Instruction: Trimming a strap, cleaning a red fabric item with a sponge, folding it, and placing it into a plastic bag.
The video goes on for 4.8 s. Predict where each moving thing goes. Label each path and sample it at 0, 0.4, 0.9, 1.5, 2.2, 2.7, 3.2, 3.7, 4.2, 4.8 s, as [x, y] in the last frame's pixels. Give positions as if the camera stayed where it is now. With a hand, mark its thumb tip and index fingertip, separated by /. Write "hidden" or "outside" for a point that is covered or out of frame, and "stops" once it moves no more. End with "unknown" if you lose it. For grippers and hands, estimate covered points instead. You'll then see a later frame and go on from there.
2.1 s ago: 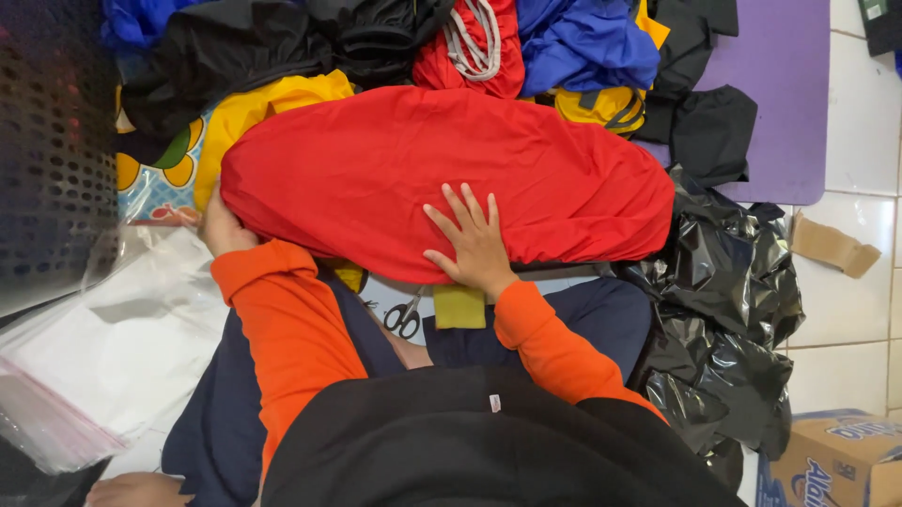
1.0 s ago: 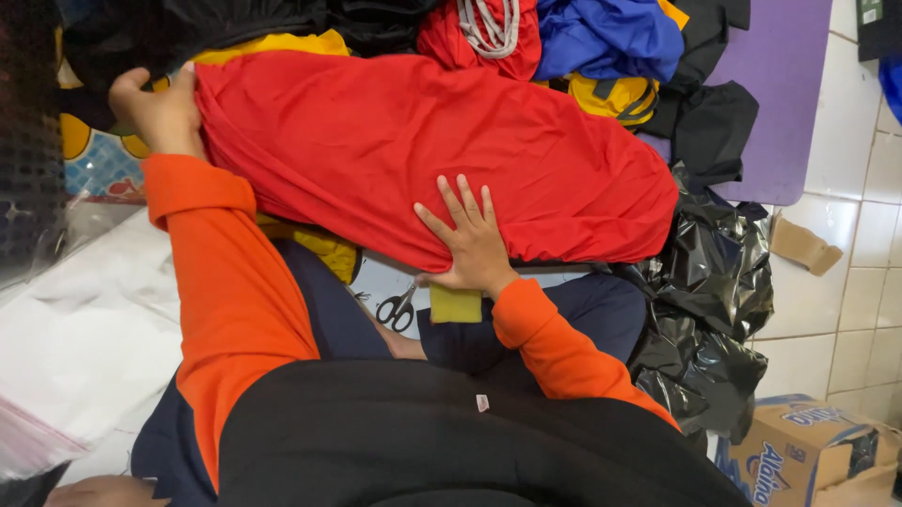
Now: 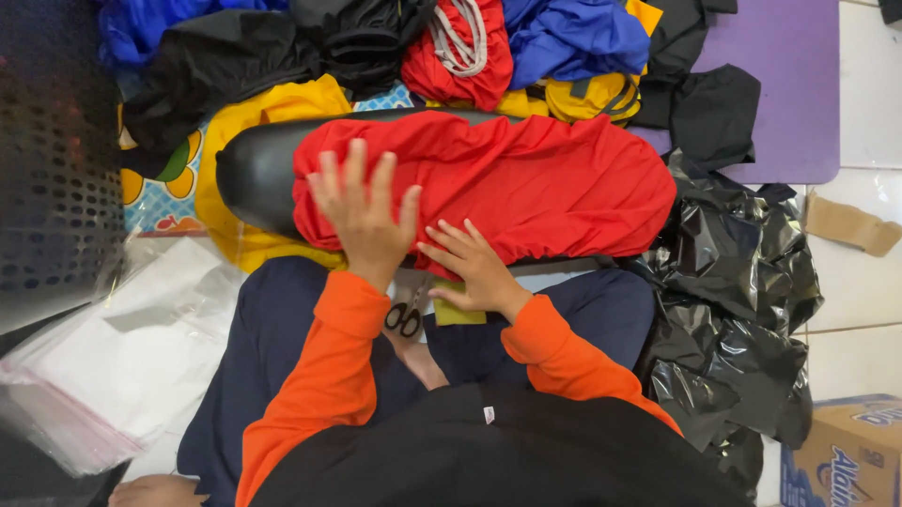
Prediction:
red fabric seat cover with grey trim: [482, 186] [478, 195] [502, 200] [560, 243] [499, 188] [457, 191] [472, 183] [454, 173] [459, 184] [456, 190]
left hand: [415, 184]/[391, 153] [445, 202]/[436, 176] [503, 208]/[487, 227] [464, 207]/[471, 168] [407, 246]/[418, 237] [231, 213]/[210, 136] [246, 244]/[252, 222] [476, 218]/[488, 205] [470, 259]/[482, 239] [512, 250]/[517, 203]
right hand: [427, 295]/[418, 246] [603, 214]/[646, 192] [655, 224]/[654, 223] [773, 186]/[795, 184] [627, 207]/[629, 201] [677, 200]/[680, 180] [658, 232]/[647, 225] [501, 206]/[494, 189] [503, 258]/[503, 240] [633, 232]/[669, 192]

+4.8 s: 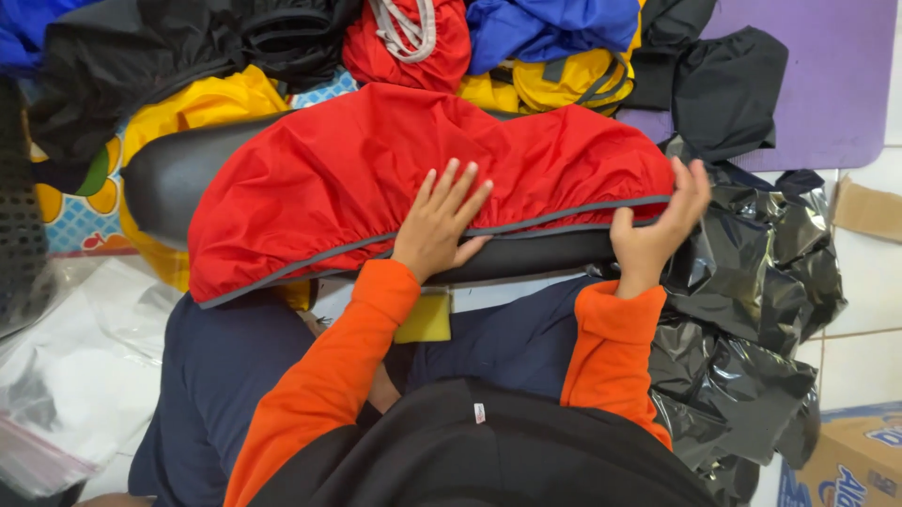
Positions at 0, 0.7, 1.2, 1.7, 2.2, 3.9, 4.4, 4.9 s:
red fabric seat cover with grey trim: [423, 169] [439, 170] [437, 166] [433, 171] [429, 182] [374, 180] [377, 180] [389, 181]
left hand: [490, 233]/[491, 181] [482, 219]/[480, 197] [473, 222]/[485, 170] [461, 216]/[467, 179] [362, 199]/[327, 161] [414, 231]/[426, 198] [518, 231]/[506, 232] [533, 241]/[521, 225]
right hand: [630, 208]/[672, 159] [663, 143]/[666, 129] [692, 145]/[691, 141] [457, 167]/[459, 128] [430, 200]/[452, 132] [483, 186]/[490, 169] [455, 187]/[488, 130] [602, 164]/[599, 161]

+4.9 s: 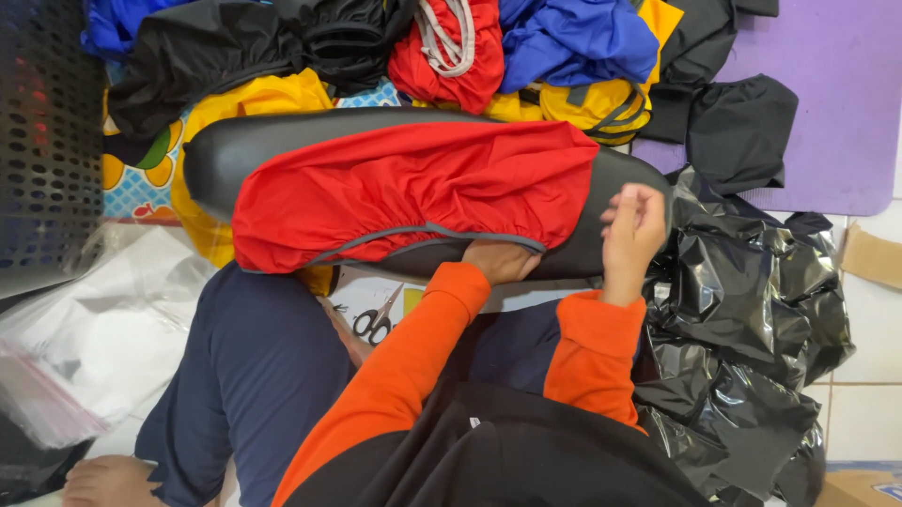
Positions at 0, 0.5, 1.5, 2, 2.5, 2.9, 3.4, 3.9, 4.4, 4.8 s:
red fabric seat cover with grey trim: [417, 186] [421, 186] [420, 184] [429, 183] [532, 173] [542, 199] [491, 208] [487, 206] [473, 205] [432, 207]
left hand: [550, 255]/[539, 240] [542, 257]/[538, 227] [536, 172]/[499, 151] [502, 174]/[513, 135] [577, 198]/[579, 177] [605, 263]/[637, 181] [515, 205]/[521, 166] [368, 276]/[322, 256] [324, 247]/[318, 239] [260, 236]/[254, 220]
right hand: [623, 188]/[621, 185] [527, 234]/[557, 172] [564, 207]/[621, 160] [491, 251]/[497, 180] [712, 217]/[691, 184] [715, 244]/[715, 226] [562, 265]/[534, 204] [574, 251]/[550, 191] [552, 245]/[538, 193] [551, 263]/[529, 209]

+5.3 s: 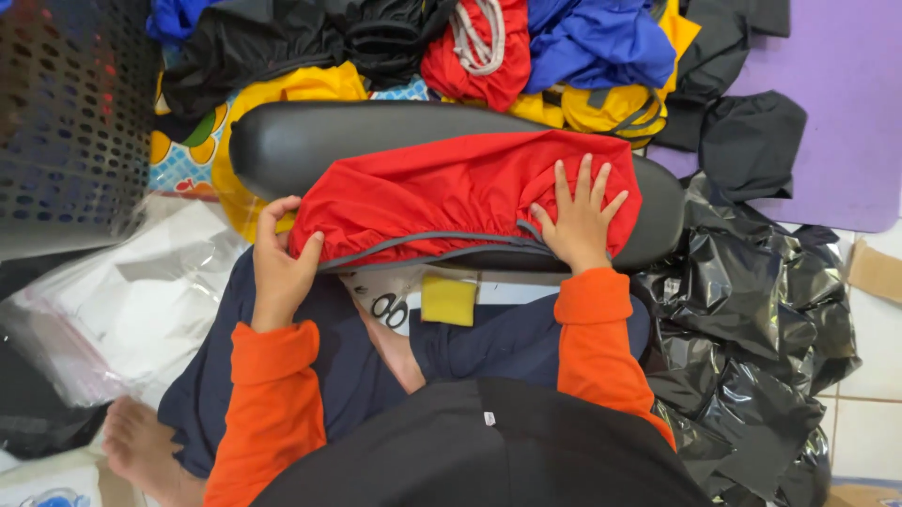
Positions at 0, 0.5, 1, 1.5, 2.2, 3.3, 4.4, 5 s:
red fabric seat cover with grey trim: [465, 197] [474, 209] [470, 204] [480, 199] [518, 201] [528, 208] [539, 203] [522, 206]
left hand: [319, 236]/[296, 202] [534, 268]/[558, 230] [529, 266]/[553, 246] [345, 224]/[305, 212] [484, 230]/[480, 175] [414, 170]/[399, 145] [502, 195]/[493, 141] [534, 292]/[569, 247]
right hand: [532, 207]/[556, 165] [635, 175]/[618, 165] [664, 150]/[674, 140] [509, 196]/[497, 153] [530, 186]/[527, 153] [508, 232]/[498, 215] [490, 253]/[481, 233] [601, 197]/[621, 195]

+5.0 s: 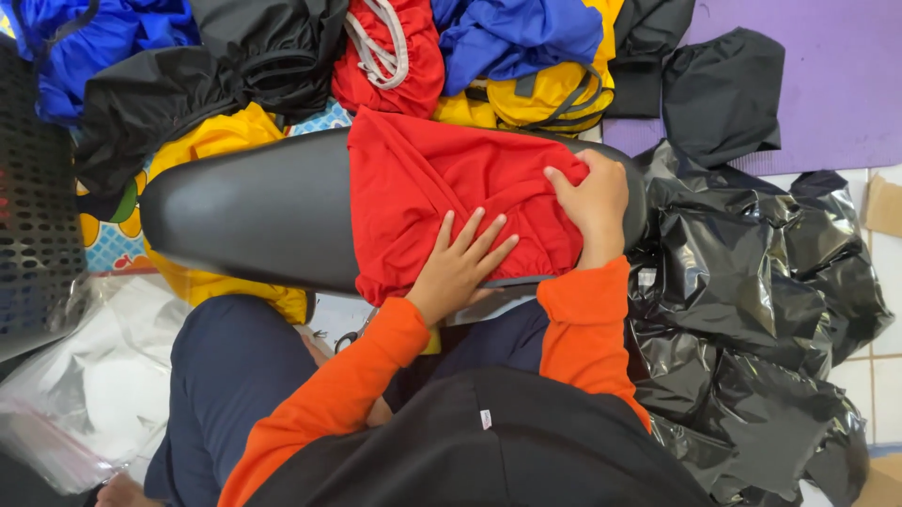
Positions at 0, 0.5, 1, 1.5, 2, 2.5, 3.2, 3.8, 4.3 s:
red fabric seat cover with grey trim: [465, 200] [474, 202] [468, 202] [444, 200] [387, 197] [429, 203] [430, 207] [428, 212] [419, 206]
left hand: [497, 288]/[517, 237] [490, 287]/[511, 252] [474, 272]/[501, 244] [518, 284]/[462, 230] [453, 264]/[435, 242] [438, 281]/[428, 274] [466, 290]/[421, 233] [387, 233]/[368, 219] [409, 269]/[400, 237]
right hand: [549, 171]/[572, 163] [628, 137]/[651, 156] [617, 151]/[637, 142] [510, 226]/[562, 162] [362, 240]/[360, 196] [471, 161]/[506, 128] [535, 137]/[535, 128] [434, 257]/[488, 195] [467, 226]/[488, 165]

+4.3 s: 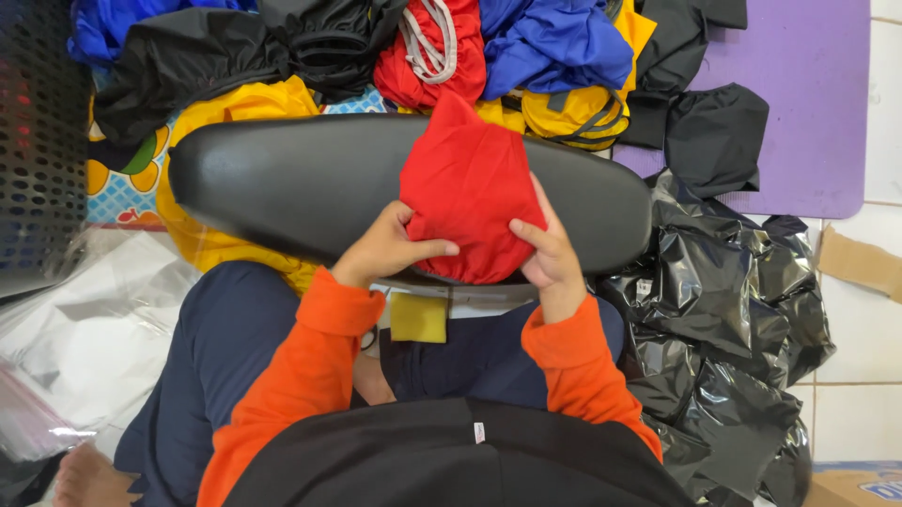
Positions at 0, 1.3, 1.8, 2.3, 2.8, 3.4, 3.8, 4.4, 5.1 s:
red fabric seat cover with grey trim: [469, 194] [444, 208] [445, 194] [455, 203] [423, 239] [418, 225] [413, 226] [431, 244] [379, 302]
left hand: [455, 250]/[450, 219] [381, 221]/[394, 243] [429, 214]/[388, 175] [441, 228]/[420, 213] [409, 251]/[405, 247] [373, 221]/[367, 249] [453, 277]/[452, 226] [440, 240]/[433, 247] [378, 274]/[361, 260]
right hand: [509, 220]/[533, 170] [489, 211]/[485, 231] [479, 187]/[478, 221] [484, 216]/[490, 183] [450, 251]/[453, 231] [460, 201]/[472, 237] [459, 204]/[463, 227] [468, 257]/[471, 184] [391, 291]/[390, 265]

